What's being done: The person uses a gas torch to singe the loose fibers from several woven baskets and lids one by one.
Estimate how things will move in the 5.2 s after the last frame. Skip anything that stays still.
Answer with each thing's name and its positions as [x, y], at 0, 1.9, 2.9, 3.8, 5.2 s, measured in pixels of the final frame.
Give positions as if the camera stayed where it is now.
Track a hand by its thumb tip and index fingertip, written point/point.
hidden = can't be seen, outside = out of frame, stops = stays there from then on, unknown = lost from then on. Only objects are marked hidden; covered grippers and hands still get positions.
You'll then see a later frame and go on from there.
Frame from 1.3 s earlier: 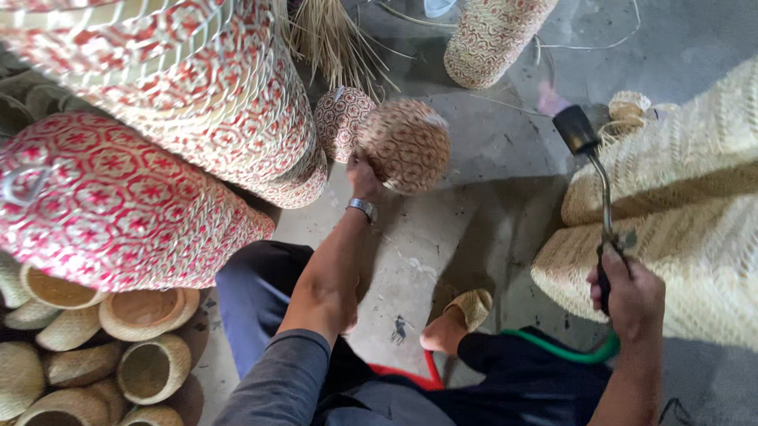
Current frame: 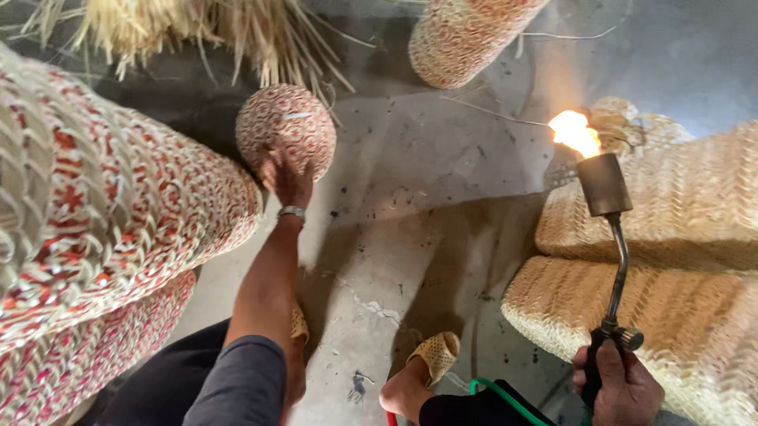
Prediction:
gas torch: [621, 260] [639, 280] outside [745, 356] [527, 314]
stack of nested patterned baskets: [467, 38] hidden [489, 196] [415, 196] [415, 196]
red patterned woven bowl basket: hidden hidden [450, 338] [447, 352] outside
red patterned woven lid with handle: hidden hidden hidden [430, 314] [435, 373]
right hand: [608, 344]/[597, 338] [590, 359]/[586, 360] [681, 408]/[666, 410] [676, 419]/[662, 418] [479, 370]/[515, 372]

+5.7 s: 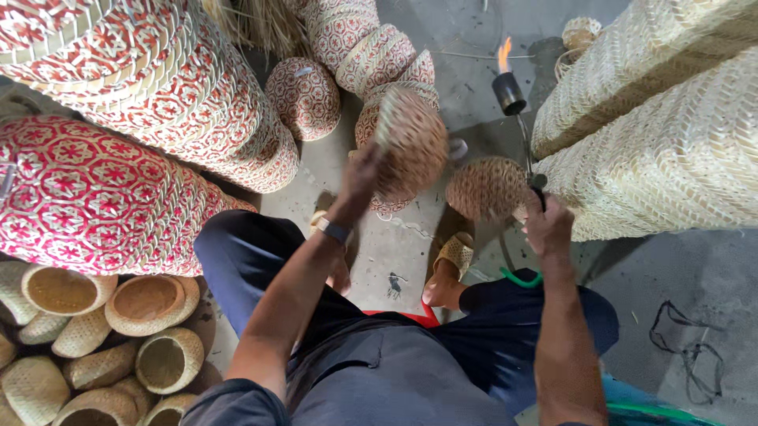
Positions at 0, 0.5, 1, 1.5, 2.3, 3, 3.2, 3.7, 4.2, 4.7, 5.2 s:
gas torch: [523, 140] [462, 168] [481, 148] [501, 123] [515, 93] [493, 86] [476, 97] [414, 166] [415, 165] [437, 160] [466, 140]
red patterned woven lid with handle: [405, 144] [347, 94] [338, 66] [367, 81] [386, 95] [430, 187] [426, 193] [401, 147] [369, 107] [341, 82] [356, 95]
left hand: [386, 150]/[393, 134] [364, 136]/[353, 136] [352, 153]/[358, 142] [359, 165]/[363, 162] [395, 177]/[397, 174] [383, 171]/[358, 125] [364, 190]/[369, 170] [357, 185]/[361, 172] [337, 166]/[327, 142] [324, 155]/[307, 130] [322, 152]/[325, 144]
right hand: [526, 191]/[528, 207] [512, 221]/[511, 213] [517, 213]/[525, 203] [531, 185]/[547, 195] [504, 172]/[517, 180] [493, 173]/[503, 172] [481, 169]/[499, 171] [435, 221]/[450, 217] [436, 222]/[451, 219] [453, 229]/[464, 222] [485, 206]/[495, 207]

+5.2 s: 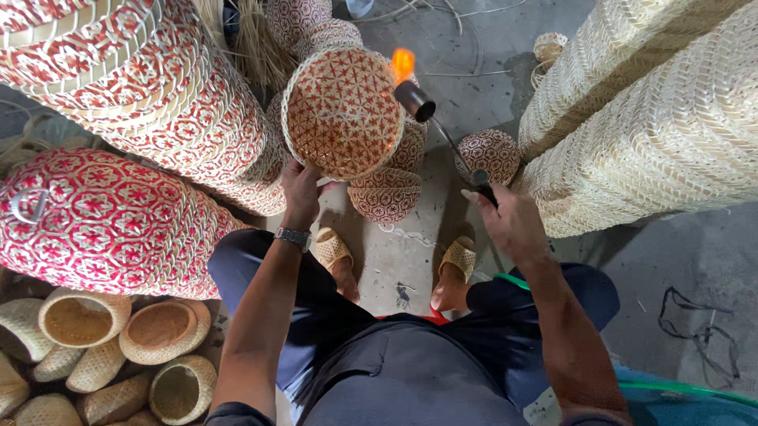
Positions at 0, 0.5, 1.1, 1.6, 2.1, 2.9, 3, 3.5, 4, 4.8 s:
gas torch: [447, 140] [403, 141] [468, 107] [487, 110] [481, 120] [448, 172] [459, 153] [450, 167] [456, 173] [471, 155]
red patterned woven lid with handle: [343, 112] [373, 129] [387, 156] [414, 177] [414, 181] [350, 120] [348, 127] [329, 133] [324, 122] [336, 135]
left hand: [317, 166]/[319, 159] [330, 165]/[337, 162] [331, 166]/[334, 151] [354, 164]/[349, 160] [364, 156]/[345, 159] [320, 149]/[326, 137] [309, 145]/[315, 134] [269, 140]/[277, 131] [261, 145]/[276, 127] [277, 149]/[284, 136]
right hand: [471, 196]/[480, 197] [435, 189]/[449, 186] [471, 181]/[485, 190] [469, 186]/[474, 196] [469, 191]/[475, 199] [499, 211]/[504, 219] [499, 209]/[504, 215] [503, 209]/[507, 215] [501, 212]/[503, 212] [508, 198]/[514, 213]

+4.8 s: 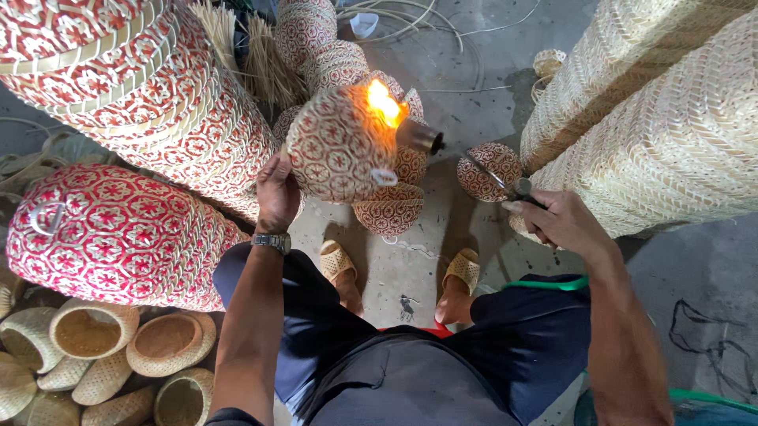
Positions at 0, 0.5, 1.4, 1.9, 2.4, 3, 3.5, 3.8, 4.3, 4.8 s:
gas torch: [474, 162] [436, 177] [466, 180] [480, 166] [472, 174] [436, 172] [476, 135] [509, 109] [511, 117] [503, 127]
red patterned woven lid with handle: [341, 142] [359, 140] [342, 116] [342, 125] [345, 129] [357, 133] [363, 158] [354, 131] [304, 117] [303, 128]
left hand: [283, 156]/[291, 142] [335, 161]/[339, 148] [291, 145]/[299, 127] [282, 136]/[288, 127] [294, 136]/[303, 131] [320, 141]/[329, 131] [322, 162]/[328, 156] [320, 147]/[322, 140] [284, 141]/[288, 139] [301, 142]/[283, 152]
right hand: [512, 205]/[517, 220] [487, 213]/[490, 207] [513, 218]/[517, 221] [530, 208]/[548, 230] [511, 211]/[514, 215] [485, 209]/[495, 202] [519, 176]/[536, 197] [528, 157]/[537, 177] [529, 162]/[532, 173] [524, 168]/[525, 173]

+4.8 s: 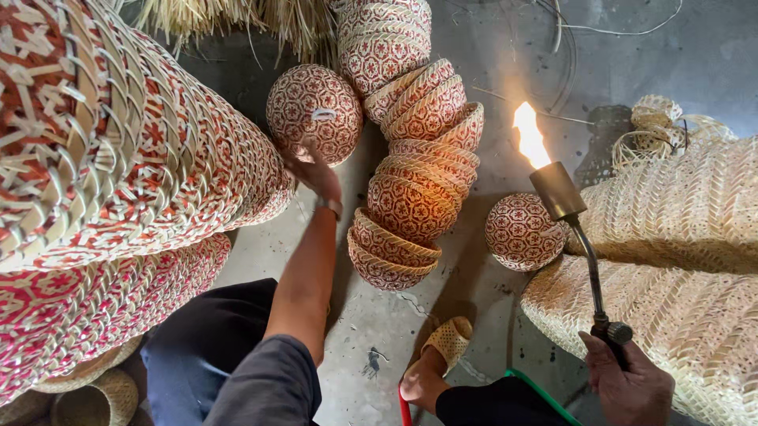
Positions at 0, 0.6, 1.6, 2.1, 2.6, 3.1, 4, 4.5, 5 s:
gas torch: [589, 254] [583, 255] [588, 261] [602, 299] [594, 338] [555, 411] [508, 414] [521, 413] [516, 408]
red patterned woven lid with handle: [314, 114] [307, 105] [312, 136] stops
red patterned woven bowl basket: [396, 243] [396, 243] [403, 256] [392, 271] [386, 301] [375, 259] [334, 235] [321, 235] [370, 283]
left hand: [305, 135]/[277, 139] [327, 104]/[283, 67] [421, 288]/[436, 270] [399, 298]/[398, 289] [409, 329]/[406, 306] [290, 232]/[292, 253] [225, 259]/[270, 218] [231, 255]/[256, 273] [302, 307]/[320, 300]
right hand: [593, 339]/[588, 336] [589, 340]/[586, 335] [585, 333]/[586, 335] [597, 375]/[597, 367] [591, 409]/[599, 400] outside outside outside outside

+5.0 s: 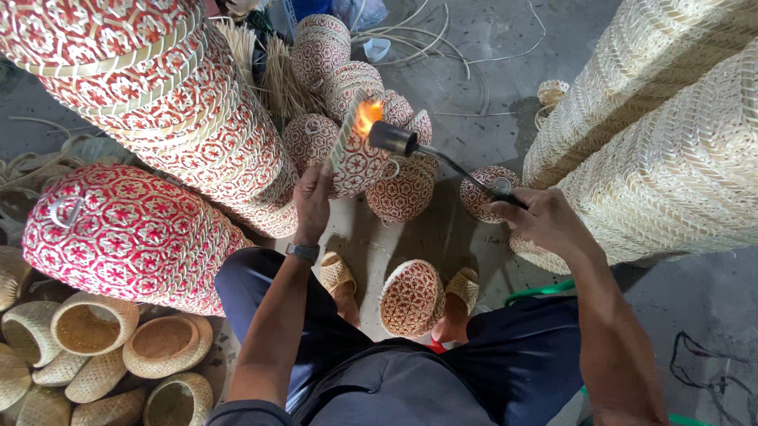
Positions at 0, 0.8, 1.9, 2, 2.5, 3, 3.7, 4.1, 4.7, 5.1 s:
gas torch: [448, 162] [441, 190] [478, 147] [474, 154] [426, 132] [481, 101] [446, 131] [401, 201] [423, 180] [426, 203]
red patterned woven bowl basket: [360, 148] [342, 142] [339, 131] [343, 130] [387, 147] [414, 167] [410, 193] [353, 151] [352, 132] [331, 115]
left hand: [326, 170]/[336, 171] [309, 160]/[317, 145] [358, 180]/[362, 170] [360, 184]/[368, 178] [395, 213]/[400, 201] [440, 241]/[441, 217] [371, 217]/[376, 213] [334, 195]/[325, 183] [337, 184]/[316, 170] [327, 171]/[305, 160]
right hand: [492, 206]/[504, 214] [483, 232]/[486, 231] [516, 192]/[528, 208] [515, 190]/[531, 207] [471, 176]/[482, 182] [477, 174]/[491, 179] [471, 183]/[487, 196] [446, 226]/[447, 222] [446, 224]/[460, 225] [464, 237]/[465, 233]

